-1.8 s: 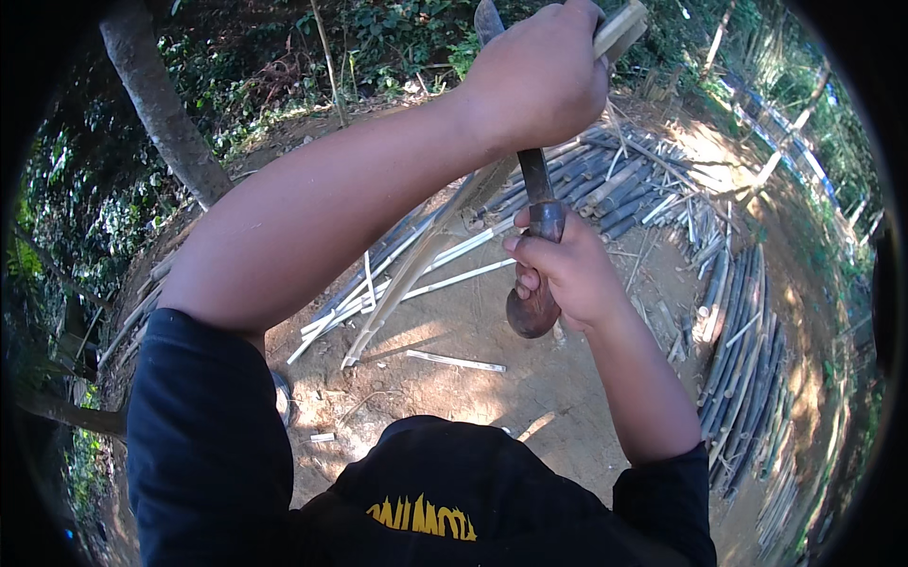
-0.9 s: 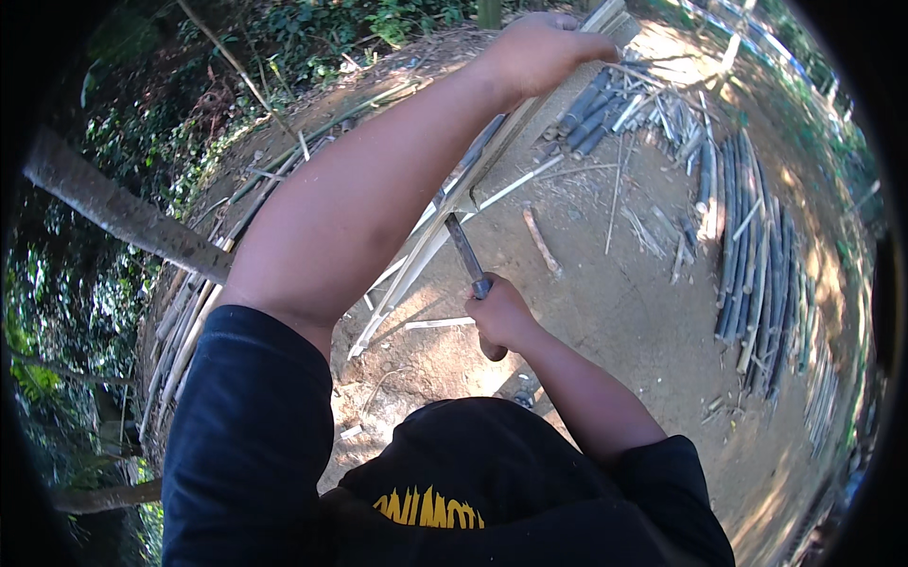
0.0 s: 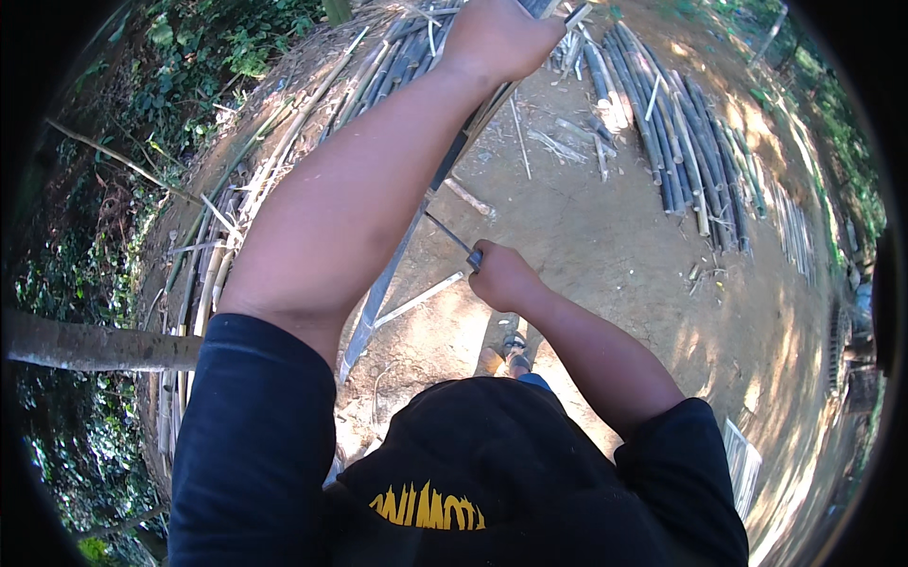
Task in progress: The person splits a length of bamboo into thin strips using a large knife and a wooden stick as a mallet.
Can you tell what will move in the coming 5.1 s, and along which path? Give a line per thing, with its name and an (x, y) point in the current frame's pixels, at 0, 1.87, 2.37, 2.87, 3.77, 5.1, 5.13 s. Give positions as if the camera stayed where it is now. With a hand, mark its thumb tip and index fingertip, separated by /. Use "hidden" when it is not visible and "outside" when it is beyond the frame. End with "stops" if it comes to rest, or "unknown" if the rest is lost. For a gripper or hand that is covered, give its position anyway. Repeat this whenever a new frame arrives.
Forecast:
large knife with wooden handle: (445, 231) (297, 350) (292, 331) (287, 310) (297, 272) (282, 305) (285, 303)
long partly split bamboo length: (433, 191) hidden hidden (185, 261) (298, 187) (219, 241) (222, 238)
right hand: (479, 274)/(478, 261) (309, 379)/(313, 372) (316, 359)/(319, 347) (340, 330)/(341, 323) (332, 275)/(331, 268) (308, 335)/(309, 320) (310, 333)/(311, 318)

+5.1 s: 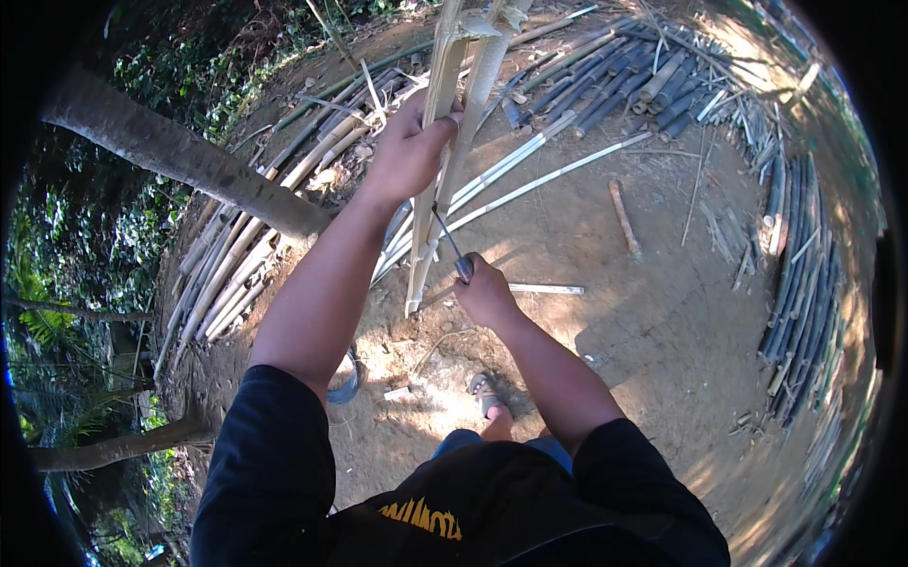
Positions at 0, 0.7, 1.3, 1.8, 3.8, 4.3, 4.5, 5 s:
large knife with wooden handle: (447, 232) (454, 240) (447, 267) (486, 271) (403, 287) (397, 277) (394, 269) (396, 265)
long partly split bamboo length: (453, 120) (472, 130) (484, 162) (561, 197) hidden hidden hidden (407, 204)
left hand: (456, 118)/(457, 107) (484, 133)/(485, 118) (504, 120)/(506, 118) (605, 162)/(588, 146) unknown
right hand: (457, 282)/(465, 265) (454, 295)/(462, 281) (449, 306)/(454, 300) (493, 311)/(500, 300) (402, 315)/(407, 315) (412, 298)/(416, 291) (416, 293)/(419, 285) (431, 290)/(433, 286)

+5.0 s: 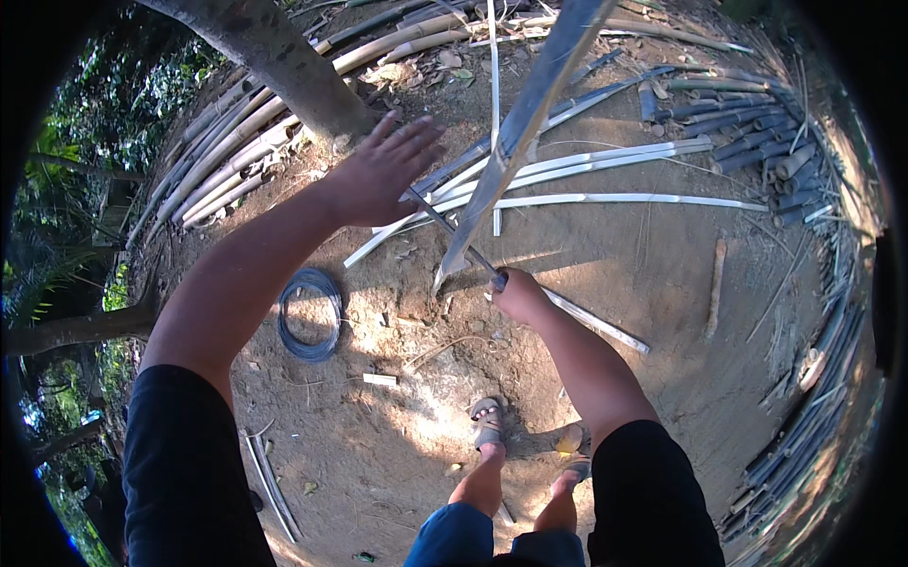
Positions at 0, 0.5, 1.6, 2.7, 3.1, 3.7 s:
large knife with wooden handle: (454, 232) (478, 229) (446, 218) (269, 256) (280, 264) (270, 294)
long partly split bamboo length: (511, 149) (554, 178) (441, 177) (323, 251) (316, 253) (316, 274)
short pale wooden stick: (593, 320) (593, 320) (593, 320) (593, 320) (584, 317) (615, 274)
left hand: (428, 195)/(448, 140) (434, 207)/(428, 198) (400, 199)/(387, 164) (282, 296)/(276, 307) (295, 304)/(287, 316) (291, 319)/(285, 337)
right hand: (492, 295)/(497, 288) (519, 274)/(522, 267) (476, 270)/(480, 258) (642, 336)/(648, 324) (621, 354)/(625, 343) (625, 328)/(629, 322)

